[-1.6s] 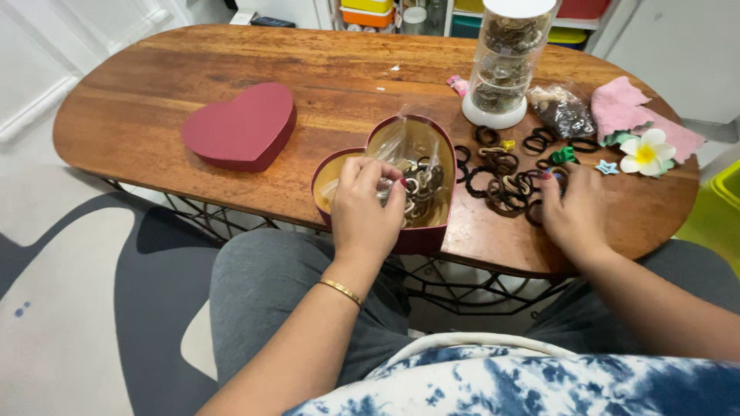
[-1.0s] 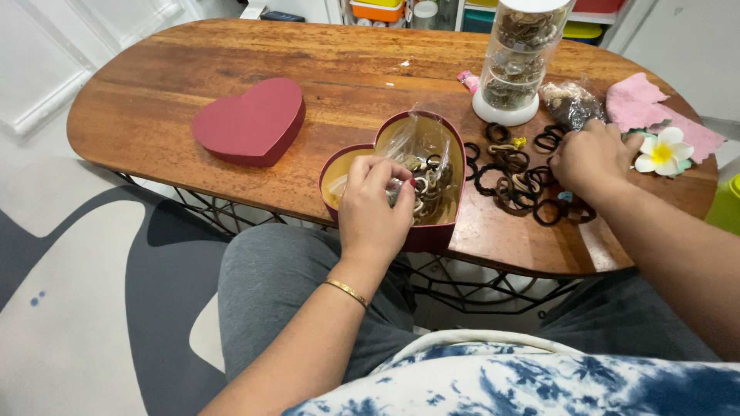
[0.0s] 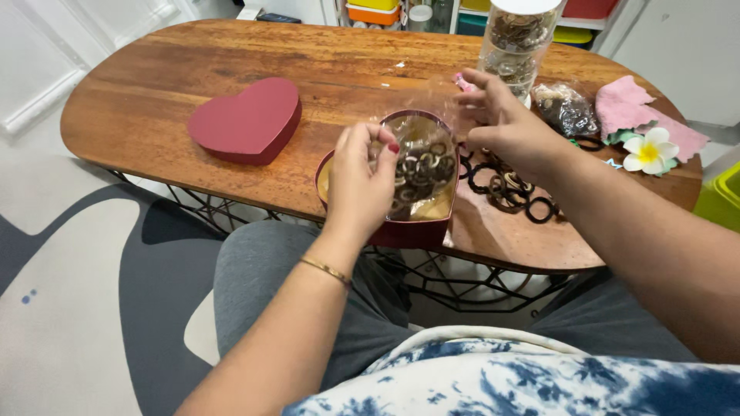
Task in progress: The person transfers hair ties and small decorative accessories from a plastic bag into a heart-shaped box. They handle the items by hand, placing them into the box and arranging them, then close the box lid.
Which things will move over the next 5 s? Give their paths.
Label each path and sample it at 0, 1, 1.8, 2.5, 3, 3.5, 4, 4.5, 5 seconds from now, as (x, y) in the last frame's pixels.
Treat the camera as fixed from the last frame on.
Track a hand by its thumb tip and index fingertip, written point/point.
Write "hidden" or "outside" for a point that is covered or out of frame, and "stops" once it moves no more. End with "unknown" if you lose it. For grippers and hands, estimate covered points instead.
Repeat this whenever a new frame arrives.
large clear bag of mixed hair ties: (421, 164) (468, 164) (478, 179) (452, 190) (377, 157) (379, 169) (385, 161) (389, 167) (388, 168)
left hand: (393, 147)/(389, 144) (432, 138)/(445, 149) (422, 147)/(431, 140) (438, 207)/(442, 188) (363, 165)/(374, 161) (385, 187)/(389, 180) (378, 193)/(379, 181) (383, 189)/(387, 146) (438, 211)/(428, 149)
right hand: (471, 134)/(462, 78) (500, 112)/(506, 121) (514, 136)/(513, 137) (462, 166)/(456, 127) (418, 145)/(420, 145) (410, 166)/(392, 144) (395, 198)/(395, 146) (406, 187)/(388, 145) (522, 170)/(528, 156)

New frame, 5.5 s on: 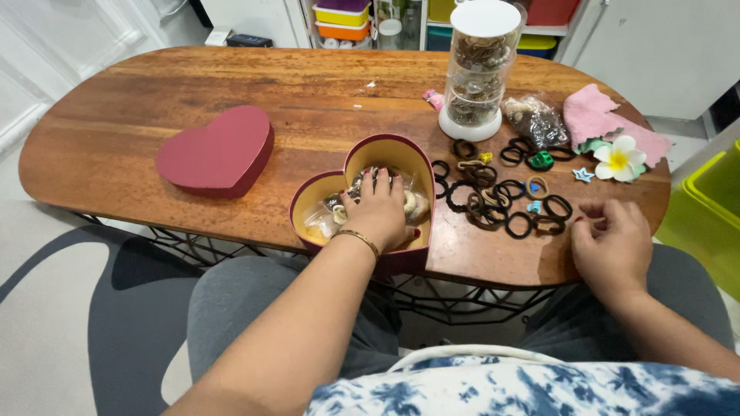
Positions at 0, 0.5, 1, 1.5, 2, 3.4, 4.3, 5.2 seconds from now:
red heart-shaped box: (369, 205) (372, 209) (409, 224) (395, 218) (328, 196) stops
large clear bag of mixed hair ties: (368, 199) (372, 244) (372, 244) (372, 244) (372, 244) (372, 244) (337, 213) (376, 156)
small clear bag of dark and beige hair ties: (536, 121) (536, 121) (536, 121) (527, 119) (557, 127) (427, 210) (461, 250) (463, 252)
left hand: (419, 234)/(398, 174) (322, 203)/(306, 171) (367, 205)/(351, 175) (446, 257)/(449, 248) (434, 175)/(420, 148) (417, 182)/(414, 179) (363, 200)/(332, 162) (394, 140)/(407, 133)
right hand: (576, 218)/(582, 215) (527, 237)/(525, 231) (534, 200)/(536, 189) (537, 137)/(543, 133) (592, 154)/(563, 137) (449, 284)/(444, 262) (501, 239)/(490, 234) (490, 160)/(478, 163)

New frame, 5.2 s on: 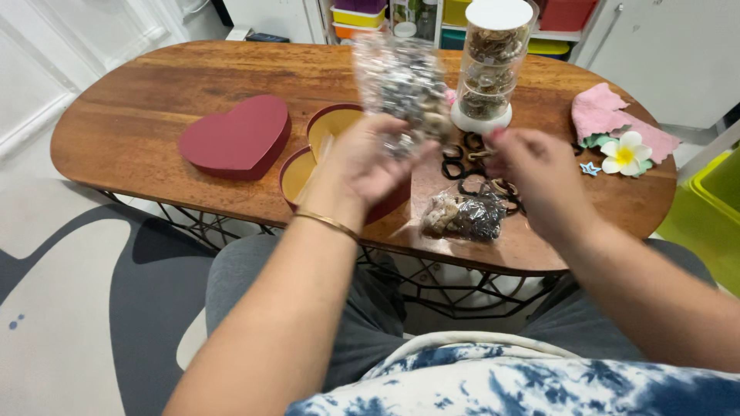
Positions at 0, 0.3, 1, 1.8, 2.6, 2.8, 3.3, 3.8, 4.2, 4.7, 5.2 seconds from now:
large clear bag of mixed hair ties: (401, 92) (477, 127) (491, 139) (494, 135) (489, 173) (502, 173) (499, 168) (477, 172) (471, 180) (412, 162) (335, 168)
small clear bag of dark and beige hair ties: (465, 216) (465, 216) (465, 216) (465, 216) (465, 216) (465, 216) (465, 216) (465, 216) (465, 216) (465, 216) (450, 212)
left hand: (408, 118)/(420, 113) (474, 140)/(408, 107) (453, 140)/(446, 143) (451, 136)/(460, 138) (450, 138)/(457, 142) (468, 124)/(470, 135) (447, 123)/(453, 134) (412, 115)/(420, 111) (453, 146)/(427, 116) (406, 164)/(397, 146) (334, 161)/(315, 127)
right hand: (498, 141)/(486, 144) (490, 127)/(484, 125) (493, 145)/(492, 144) (536, 109)/(537, 98) (518, 181)/(549, 159) (527, 145)/(528, 146) (558, 102)/(552, 116) (501, 164)/(505, 98) (493, 171)/(490, 165) (444, 130)/(446, 132) (464, 232)/(466, 195)

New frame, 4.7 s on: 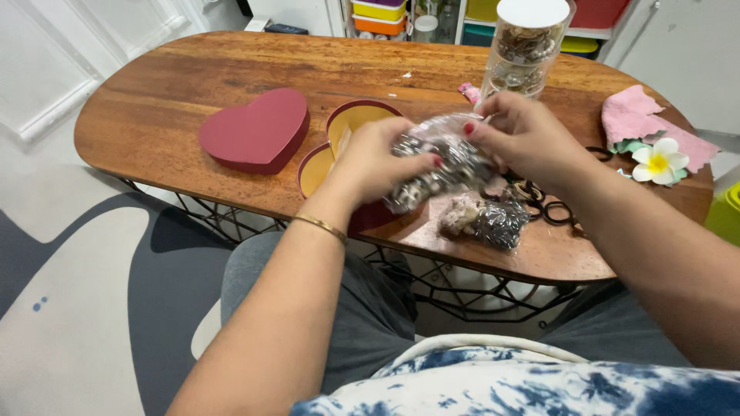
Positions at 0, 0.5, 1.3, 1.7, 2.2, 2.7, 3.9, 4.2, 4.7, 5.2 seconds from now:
large clear bag of mixed hair ties: (442, 165) (361, 168) stops
small clear bag of dark and beige hair ties: (483, 222) (473, 216) (483, 191) (480, 183) (495, 185) (509, 179) (451, 166) (383, 137) (373, 167) (363, 181)
left hand: (432, 166)/(422, 145) (355, 158)/(337, 123) (480, 169)/(474, 164) (465, 127)/(468, 149) (471, 168)/(476, 157) (473, 155)/(473, 163) (422, 158)/(422, 138) (359, 150)/(376, 132) (374, 175)/(362, 147) (362, 202)/(371, 152)
right hand: (472, 131)/(474, 133) (485, 236)/(489, 198) (503, 203)/(506, 175) (499, 204)/(515, 186) (507, 185)/(515, 185) (530, 160)/(532, 159) (474, 179)/(471, 156) (409, 129)/(410, 125) (391, 164)/(391, 161) (366, 202)/(375, 200)

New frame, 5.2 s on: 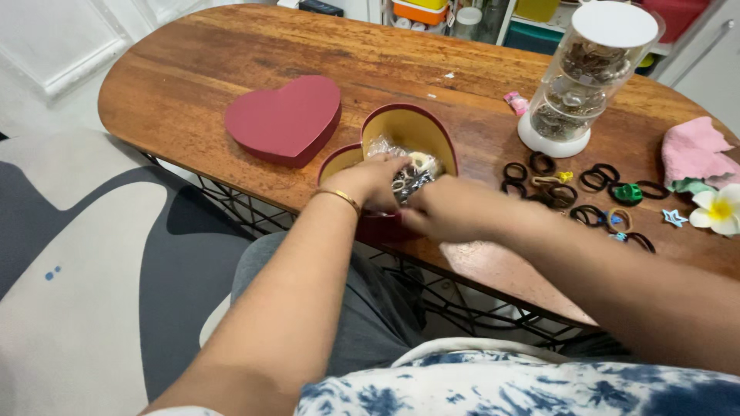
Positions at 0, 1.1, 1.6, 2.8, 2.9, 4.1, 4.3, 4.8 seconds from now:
red heart-shaped box: (391, 173) (424, 207) (421, 207) (453, 223) stops
small clear bag of dark and beige hair ties: (407, 192) (456, 224) (453, 229) (466, 259) stops
round black hair tie: hidden (582, 236) (520, 171) (503, 239) stops
black hair tie: hidden hidden hidden (609, 228) (606, 193) (510, 215) stops
brown hair tie: (558, 242) (558, 242) (558, 242) (558, 242) (558, 242) (533, 178) (503, 225) (503, 225)
left hand: (401, 213)/(415, 160) (465, 241)/(480, 210) (470, 241)/(470, 214) (474, 266)/(481, 227) (479, 258)/(479, 226) (472, 238)/(482, 223) stops
right hand: (410, 216)/(418, 215) (574, 244)/(583, 234) (527, 181)/(530, 175) (600, 233)/(609, 237) (598, 205)/(609, 203) (540, 191)/(551, 192) (556, 181)/(567, 181) (565, 223)/(572, 217)

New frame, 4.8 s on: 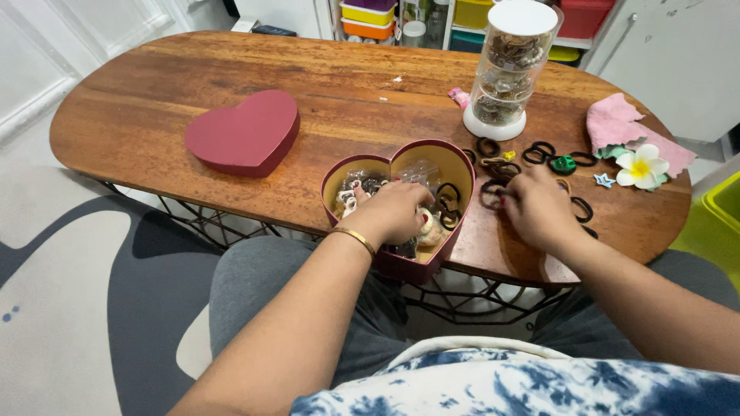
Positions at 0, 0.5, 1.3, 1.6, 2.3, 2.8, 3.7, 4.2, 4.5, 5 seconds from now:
dark braided hair tie: (495, 194) (477, 158) (448, 207) stops
thick dark brown hair tie: (589, 232) (582, 231) (574, 230) (550, 176) (448, 200) stops
tan hair tie: (518, 198) (518, 198) (518, 198) (518, 198) (513, 207) (473, 153) (435, 189) stops
oval black hair tie: (579, 209) (579, 209) (579, 209) (579, 209) (579, 209) (579, 209) (578, 196) (420, 183) stops
dark brown looped hair tie: (503, 172) (503, 172) (503, 172) (503, 172) (503, 172) (503, 172) (503, 172) (503, 172) (498, 173) (472, 141)
left hand: (420, 219)/(429, 205) (421, 219)/(428, 202) (420, 220)/(434, 201) (422, 222)/(437, 196) (420, 221)/(430, 192) (423, 222)/(429, 197) (428, 242)/(426, 185) stops
right hand: (505, 199)/(511, 193) (497, 154)/(496, 157) (577, 238)/(590, 230) (544, 195)/(556, 194) (518, 214)/(525, 215) (472, 162)/(485, 155) (569, 193)/(581, 194) (500, 152)/(506, 143) (507, 187)/(501, 182) (479, 146)/(476, 138)

